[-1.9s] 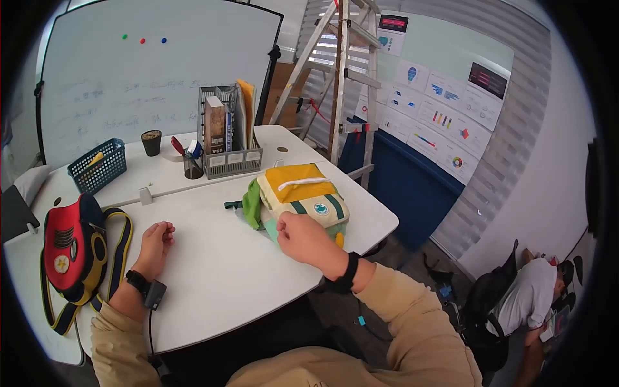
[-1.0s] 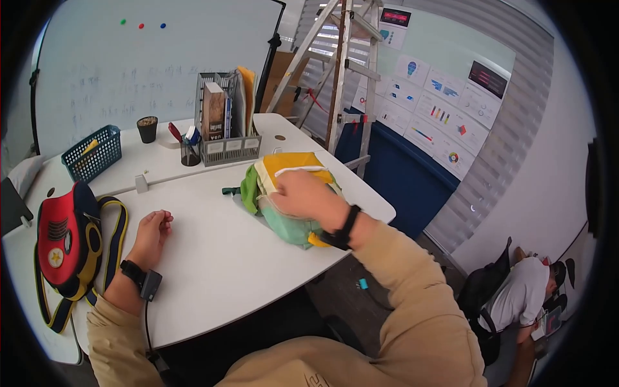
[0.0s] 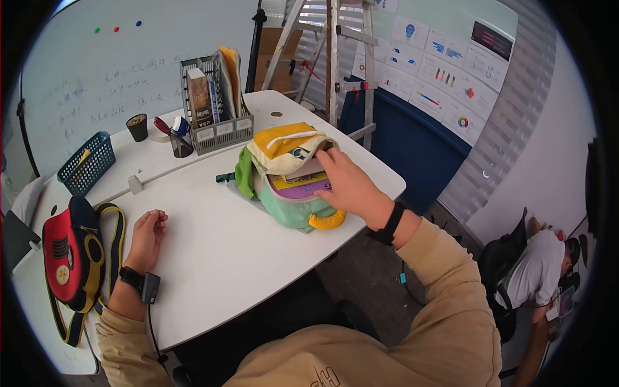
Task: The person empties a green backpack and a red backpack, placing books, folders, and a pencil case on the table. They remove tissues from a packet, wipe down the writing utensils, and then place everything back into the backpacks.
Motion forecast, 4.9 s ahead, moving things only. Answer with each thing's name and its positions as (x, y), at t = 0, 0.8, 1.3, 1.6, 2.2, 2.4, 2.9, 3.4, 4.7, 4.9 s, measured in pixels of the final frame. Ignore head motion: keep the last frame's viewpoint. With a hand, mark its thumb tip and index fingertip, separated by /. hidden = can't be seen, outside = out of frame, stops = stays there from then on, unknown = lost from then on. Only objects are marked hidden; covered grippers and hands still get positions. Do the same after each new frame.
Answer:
green and yellow backpack: (288, 174) (288, 177) (293, 178) (294, 179) (294, 178) (293, 177) (289, 173) (287, 169) (309, 178) (310, 177)
dark book with lotus cover: (306, 172) (306, 172) (306, 172) (307, 195) (313, 189) (314, 188) (314, 179) (312, 163) (324, 225) (326, 223)
purple picture book: (302, 188) (302, 188) (302, 188) (312, 199) (313, 198) (310, 196) (305, 191) (299, 177) (308, 242) (309, 241)
red, white and black book: hidden hidden hidden hidden hidden hidden (319, 195) (314, 184) (324, 258) (325, 257)
left hand: (156, 211)/(162, 215) (156, 212)/(163, 215) (156, 212)/(162, 215) (156, 212)/(163, 215) (212, 227)/(216, 223) (280, 247)/(289, 219) (283, 242)/(290, 224) (272, 246)/(282, 230) (281, 202)/(263, 206) (273, 186)/(280, 196)
right hand: (320, 191)/(319, 156) (318, 183)/(316, 175) (330, 172)/(334, 175) (317, 176)/(317, 181) (317, 166)/(318, 184) (318, 166)/(319, 188) (318, 156)/(309, 176) (334, 133)/(318, 155) (354, 211)/(333, 211) (354, 210)/(333, 209)

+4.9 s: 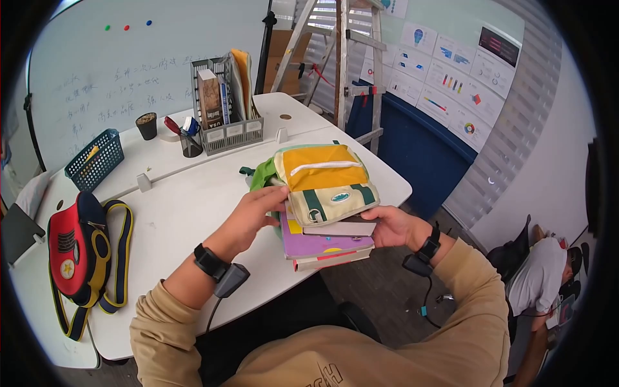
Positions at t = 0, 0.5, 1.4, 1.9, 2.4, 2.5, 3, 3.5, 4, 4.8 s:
dark book with lotus cover: (338, 226) (336, 222) (234, 203) (193, 184) (208, 183) stops
purple picture book: (319, 243) (306, 261) (203, 264) (181, 229) (160, 218) (154, 221) stops
blue picture book: hidden hidden hidden hidden (129, 219) (124, 219) (122, 220) (127, 241) stops
red, white and black book: (333, 259) (330, 282) (225, 297) (205, 243) (221, 223) stops
left hand: (285, 189)/(291, 198) (259, 172)/(283, 177) (168, 198)/(197, 203) (160, 210)/(161, 212) (138, 211)/(137, 210) (134, 214)/(130, 215) (137, 225)/(118, 220) (178, 199)/(177, 186) (345, 181)/(348, 167) (298, 160)/(298, 157)
right hand: (363, 214)/(341, 213) (366, 230)/(342, 230) (266, 237)/(246, 237) (212, 193)/(205, 201) (234, 179)/(225, 189) (237, 177)/(226, 186) (238, 189)/(242, 177) (344, 175)/(344, 171) (347, 173)/(348, 164) (356, 183)/(358, 182)

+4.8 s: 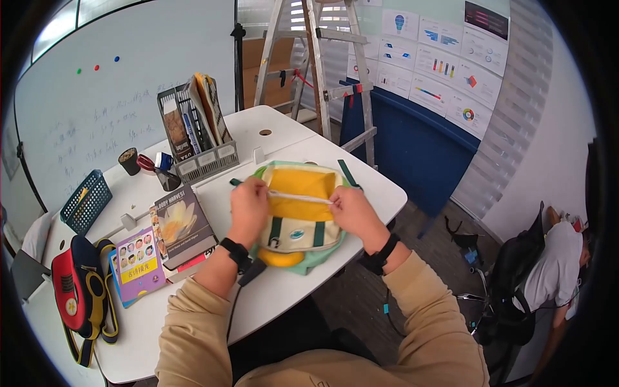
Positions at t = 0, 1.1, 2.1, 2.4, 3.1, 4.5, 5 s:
dark book with lotus cover: (182, 225) (182, 225) (182, 225) (182, 225) (182, 218) (155, 249) (155, 249)
purple picture book: (139, 263) (139, 263) (139, 263) (139, 263) (139, 263) (142, 229) (140, 230)
yellow highlighter: hidden hidden (288, 187) (226, 210) hidden (220, 202) (220, 202)
left hand: (263, 188)/(263, 184) (205, 268)/(203, 258) (155, 270)/(148, 260) (160, 256)/(157, 255) (158, 264)/(161, 254) (116, 254)/(126, 261) (83, 281)/(68, 270)
right hand: (332, 205)/(335, 203) (296, 202)/(300, 193) (296, 193)/(301, 193) (220, 225)/(224, 225) (192, 209)/(206, 198) (173, 236)/(174, 232) (175, 230)/(175, 227)

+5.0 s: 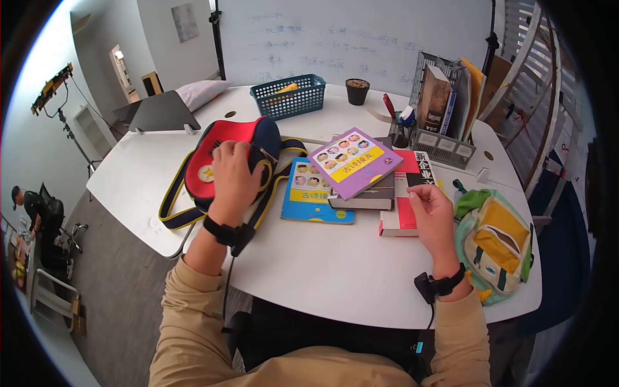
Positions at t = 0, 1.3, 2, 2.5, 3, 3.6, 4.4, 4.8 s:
left hand: (256, 165)/(246, 144) (225, 198)/(191, 172) (221, 221)/(223, 209) (195, 207)/(198, 204) (193, 153)/(195, 154) (229, 191)/(224, 178) (230, 173)/(229, 169) (221, 153)/(230, 155)
right hand: (412, 195)/(411, 192) (254, 186)/(262, 180) (225, 224)/(230, 224) (250, 214)/(246, 212) (252, 212)/(241, 198) (262, 198)/(242, 146) (268, 198)/(261, 187) (269, 188)/(274, 147)

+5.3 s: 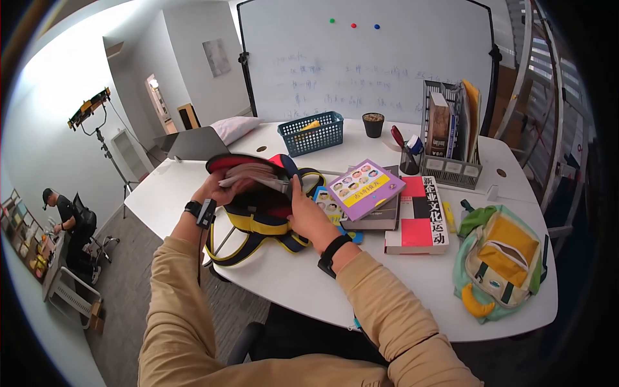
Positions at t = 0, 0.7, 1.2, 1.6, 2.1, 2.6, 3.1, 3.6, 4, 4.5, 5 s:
red car-shaped backpack: (257, 193) (242, 207) (265, 208) (272, 239) (242, 246) (241, 231) (241, 228) (256, 240) (261, 235) (246, 222) (218, 199)
stack of books with orange and blue cover: (251, 176) (218, 247) (217, 203) (256, 178) (229, 194) (192, 158) (337, 153) (311, 166) stops
translucent white folder: (266, 184) (207, 291) (222, 265) (230, 245) (247, 210) (232, 163) (332, 178) (312, 111) (300, 192) stops
teal translucent pencil case: hidden hidden hidden hidden hidden hidden hidden (275, 185) (278, 198) (314, 155) (340, 157)
left hand: (235, 168)/(248, 169) (190, 233)/(198, 232) (170, 225)/(186, 217) (206, 176)/(215, 180) (202, 193)/(219, 194) (157, 181)/(181, 170) (310, 142)/(318, 150) (270, 104)/(279, 112) (284, 137)/(293, 144) (272, 247)/(263, 207) (303, 193)/(287, 163)
right hand: (293, 219)/(300, 178) (277, 205)/(276, 193) (269, 213)/(276, 209) (271, 220)/(269, 215) (272, 224)/(273, 219) (271, 227)/(272, 220) (261, 216)/(262, 202) (274, 191)/(284, 176) (294, 173)/(305, 167) (346, 126)/(357, 121) (375, 120)/(374, 125)

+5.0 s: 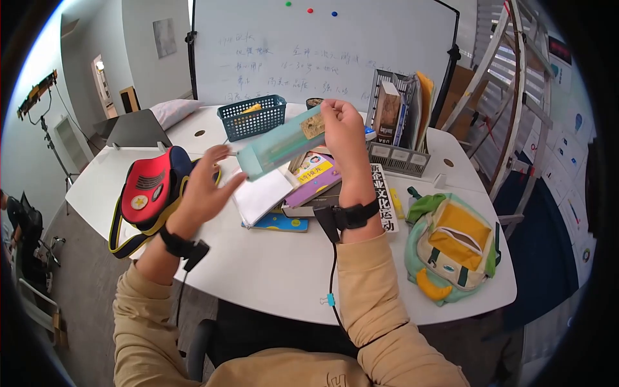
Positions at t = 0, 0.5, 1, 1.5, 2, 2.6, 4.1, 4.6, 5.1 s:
dark book with lotus cover: (314, 205) (314, 205) (314, 205) (307, 195) (286, 202) (261, 211) (261, 211) (261, 211) hidden
purple picture book: (315, 177) (315, 177) (311, 176) (295, 166) (302, 179) (265, 182) stops
teal translucent pencil case: (284, 141) (287, 182) (271, 181) (263, 176) (280, 184) (306, 176) (324, 184) (321, 172) (302, 178)
left hand: (244, 180)/(226, 147) (284, 175)/(306, 182) (265, 175)/(287, 178) (254, 166)/(279, 169) (269, 172)/(302, 179) (304, 169)/(318, 168) (323, 173)/(310, 168) (313, 164)/(303, 162) (308, 176)/(314, 170)
right hand: (325, 104)/(323, 109) (313, 119)/(319, 129) (328, 160)/(344, 179) (310, 149)/(318, 168) (303, 155)/(310, 183) (303, 161)/(305, 170) (324, 170)/(332, 177) (319, 157)/(331, 156) (308, 165)/(307, 172)

